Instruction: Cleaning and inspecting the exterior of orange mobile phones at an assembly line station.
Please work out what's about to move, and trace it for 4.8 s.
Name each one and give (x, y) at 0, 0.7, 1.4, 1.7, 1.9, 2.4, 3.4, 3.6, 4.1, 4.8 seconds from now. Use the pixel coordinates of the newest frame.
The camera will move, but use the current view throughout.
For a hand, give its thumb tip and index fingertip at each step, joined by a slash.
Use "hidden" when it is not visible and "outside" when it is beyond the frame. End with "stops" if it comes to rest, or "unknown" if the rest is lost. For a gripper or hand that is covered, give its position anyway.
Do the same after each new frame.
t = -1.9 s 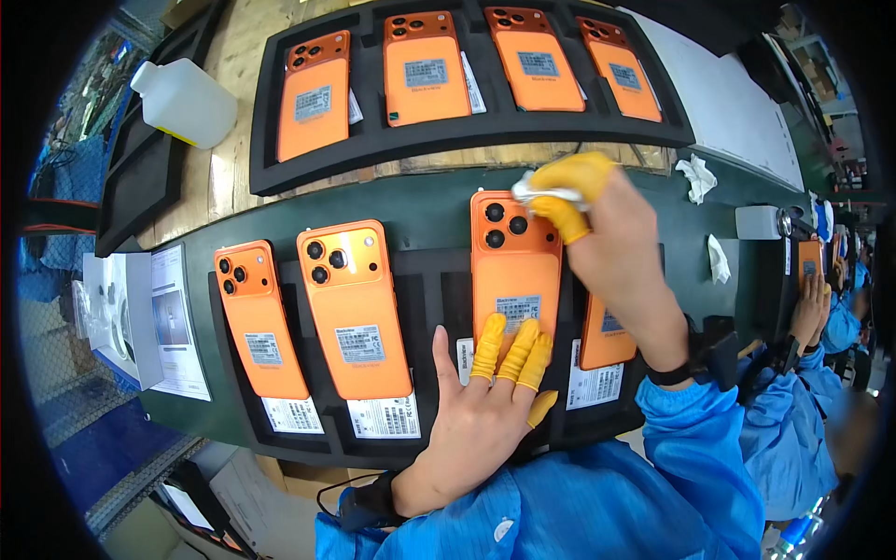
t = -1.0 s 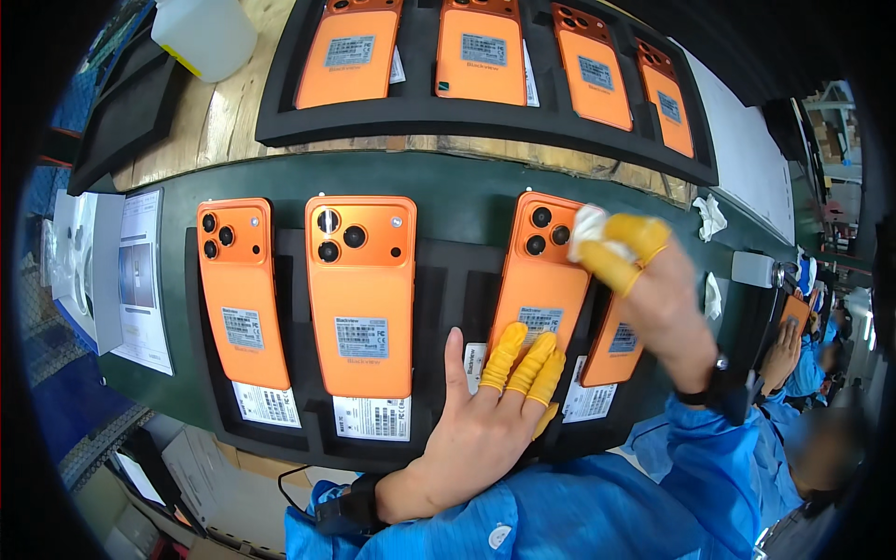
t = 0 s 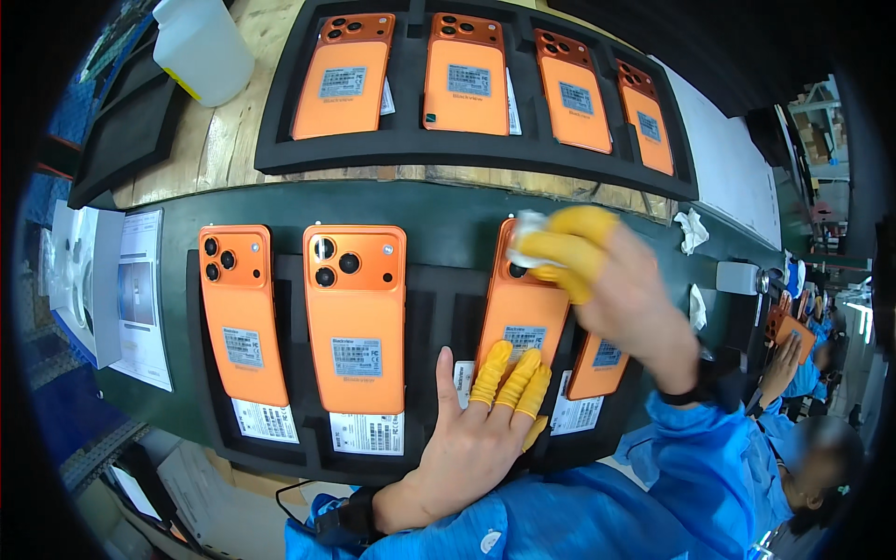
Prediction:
crumpled white cleaning wipe: (528, 238) (624, 237) (651, 318) (687, 304) (708, 297) (486, 281) (502, 281) (429, 268) (464, 189) (502, 235)
black foam tray of four orange phones: (435, 364) (435, 364) (439, 374) (520, 382) stops
left hand: (526, 427)/(532, 377) (521, 422)/(524, 374) (190, 397)/(175, 367) (282, 433)/(243, 402) (403, 464)/(378, 431) (490, 440)/(479, 390) stops
right hand: (563, 274)/(537, 244) (647, 268)/(634, 237) (665, 325)/(663, 307) (702, 309)/(701, 294) (706, 309)/(712, 287) (521, 314)/(488, 294) (521, 305)/(497, 290) (466, 281)/(449, 265) (478, 221)/(464, 205) (534, 256)/(514, 233)

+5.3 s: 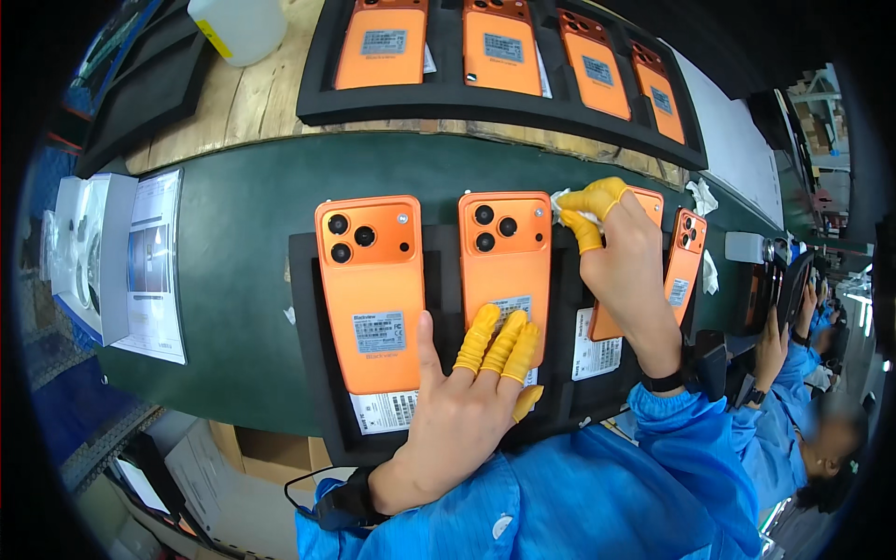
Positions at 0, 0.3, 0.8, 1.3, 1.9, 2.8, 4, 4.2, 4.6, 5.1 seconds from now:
crumpled white cleaning wipe: (563, 206) (520, 201) (512, 221) (516, 206) (549, 214) (538, 231) (579, 166) (530, 212) (534, 185) (565, 304)
left hand: (523, 393)/(517, 338) (524, 389)/(516, 336) (525, 388)/(517, 335) (528, 390)/(520, 338) (530, 391)/(524, 338) (524, 389)/(519, 337) (519, 376)/(514, 327) (518, 376)/(507, 335) (529, 379)/(520, 339) (497, 403)/(465, 356)
right hand: (573, 221)/(568, 198) (542, 229)/(535, 209) (540, 254)/(523, 228) (538, 238)/(520, 212) (569, 235)/(554, 218) (554, 266)/(537, 244) (598, 172)/(588, 154) (567, 202)/(558, 185) (571, 176)/(559, 161) (613, 291)/(576, 259)

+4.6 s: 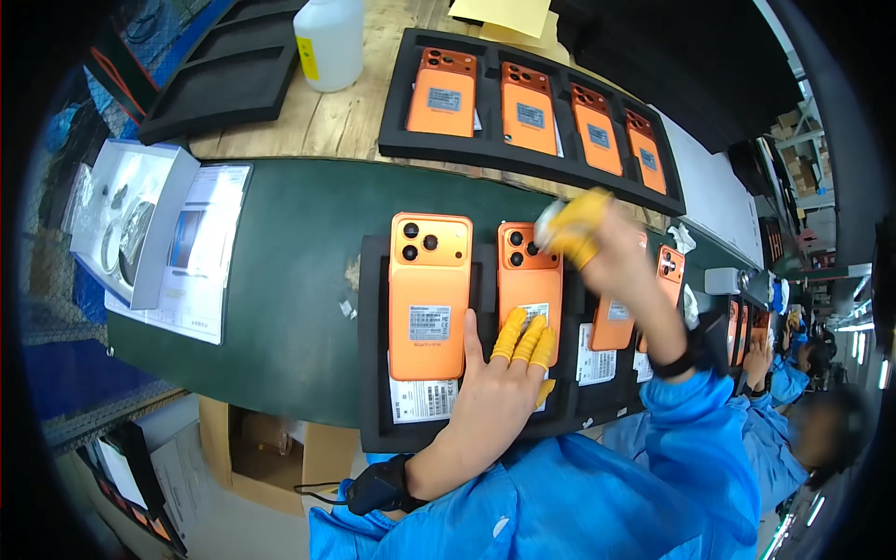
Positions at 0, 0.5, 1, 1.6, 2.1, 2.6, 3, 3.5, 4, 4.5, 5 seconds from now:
crumpled white cleaning wipe: (547, 224) (576, 302) (480, 369) (429, 259) (436, 261) (441, 239) (456, 227) (429, 229) (419, 269) (492, 230) (449, 182)
left hand: (539, 387)/(532, 350) (527, 377)/(507, 332) (470, 382)/(451, 360) (463, 382)/(454, 345) (469, 391)/(458, 356) (464, 387)/(452, 349) (464, 387)/(452, 348) (459, 380)/(446, 347) (459, 378)/(444, 349) (462, 380)/(452, 342) (463, 382)/(453, 344)
right hand: (576, 218)/(568, 206) (609, 289)/(582, 270) (501, 398)/(501, 355) (446, 279)/(430, 255) (454, 277)/(436, 255) (454, 266)/(445, 247) (465, 230)/(465, 216) (462, 253)/(444, 226) (461, 290)/(433, 267) (518, 247)/(498, 231) (461, 195)/(450, 178)

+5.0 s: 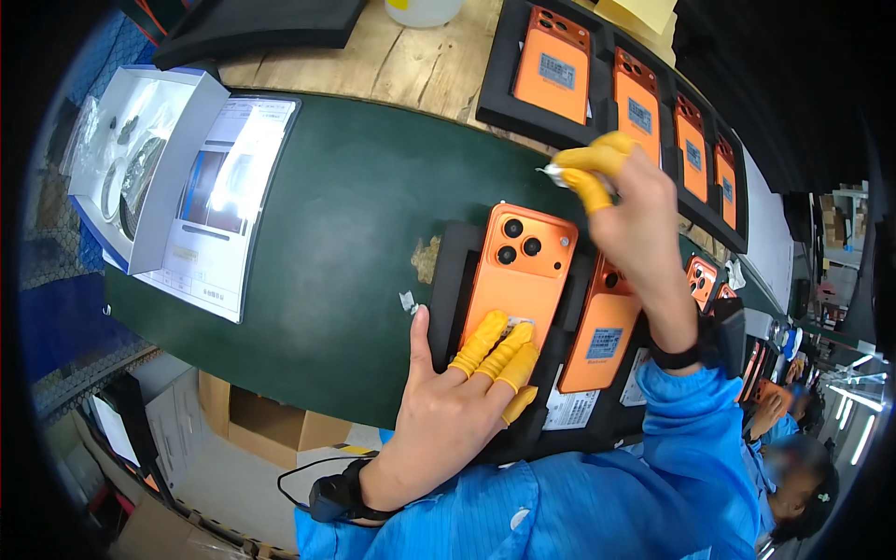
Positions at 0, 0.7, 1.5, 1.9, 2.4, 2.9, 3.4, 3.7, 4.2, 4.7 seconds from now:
crumpled white cleaning wipe: (556, 174) (515, 214) (544, 298) (543, 277) (516, 278) (531, 247) (692, 312) (733, 332) (739, 295) (739, 295)
folded white cleaning wipe: (725, 341) (725, 341) (725, 341) (725, 341) (725, 341) (725, 341) (725, 341) (725, 341) (725, 341) (725, 363)
left hand: (519, 392)/(519, 353) (513, 392)/(516, 354) (509, 386)/(514, 346) (508, 388)/(514, 349) (306, 398)/(280, 326) (320, 405)/(306, 371) (305, 364)/(299, 319) (381, 339)/(381, 293) (523, 339)/(509, 291) (639, 379)/(640, 347)
right hand: (565, 192)/(560, 171) (532, 236)/(527, 213) (549, 328)/(555, 299) (555, 308)/(546, 281) (530, 292)/(535, 271) (536, 272)/(540, 248) (478, 407)/(474, 400) (719, 345)/(726, 337) (723, 323)/(736, 319) (736, 364)/(732, 352)

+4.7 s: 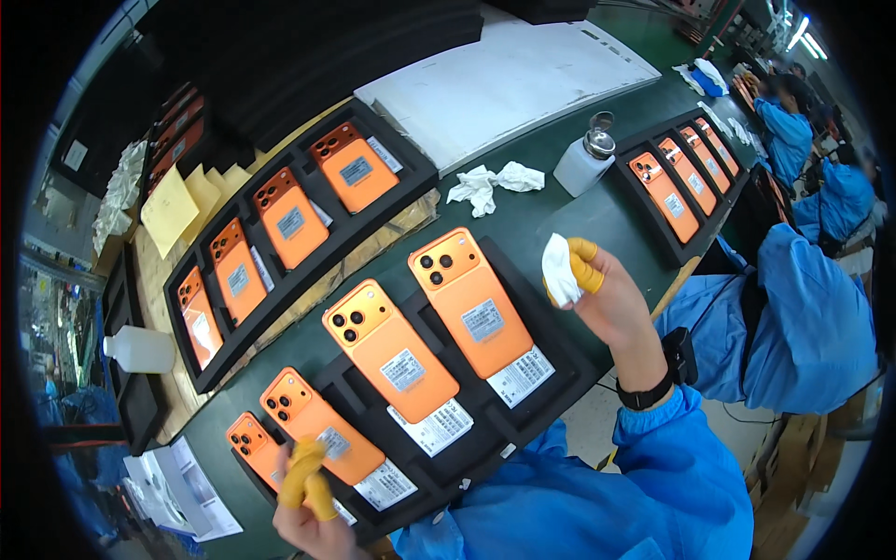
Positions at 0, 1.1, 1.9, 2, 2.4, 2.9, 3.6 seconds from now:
folded white cleaning wipe: (560, 272) (516, 417) (614, 202) (631, 150) (616, 137) (435, 284) (411, 295)
left hand: (313, 474)/(302, 451) (493, 424)/(497, 399) (497, 456)/(481, 444) (505, 477)/(490, 462) (495, 478)/(488, 471) (519, 399)/(504, 366) (518, 395)/(494, 380)
right hand: (573, 257)/(554, 251) (517, 428)/(502, 407) (611, 210)/(614, 190) (632, 156)/(633, 139) (626, 135)/(621, 123) (466, 290)/(445, 273) (457, 306)/(425, 283)

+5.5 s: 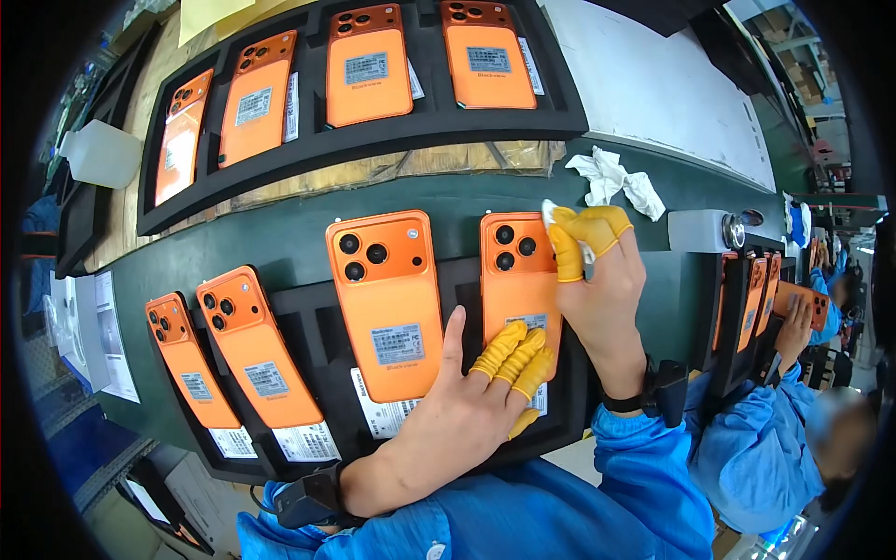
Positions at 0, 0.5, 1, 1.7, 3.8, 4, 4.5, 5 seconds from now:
folded white cleaning wipe: (550, 214) (560, 224) (448, 268) (367, 225) (377, 272) (430, 271) (337, 281) (233, 271)
left hand: (517, 413)/(518, 372) (517, 404)/(526, 359) (436, 431)/(432, 375) (437, 429)/(431, 379) (434, 421)/(419, 375) (433, 425)/(425, 371) (327, 438)/(303, 392) (330, 442)/(309, 394)
right hand: (558, 236)/(561, 221) (568, 245)/(574, 225) (478, 290)/(464, 269) (420, 260)/(382, 226) (416, 309)/(384, 274) (475, 294)/(438, 270) (358, 305)/(328, 281) (276, 306)/(232, 280)

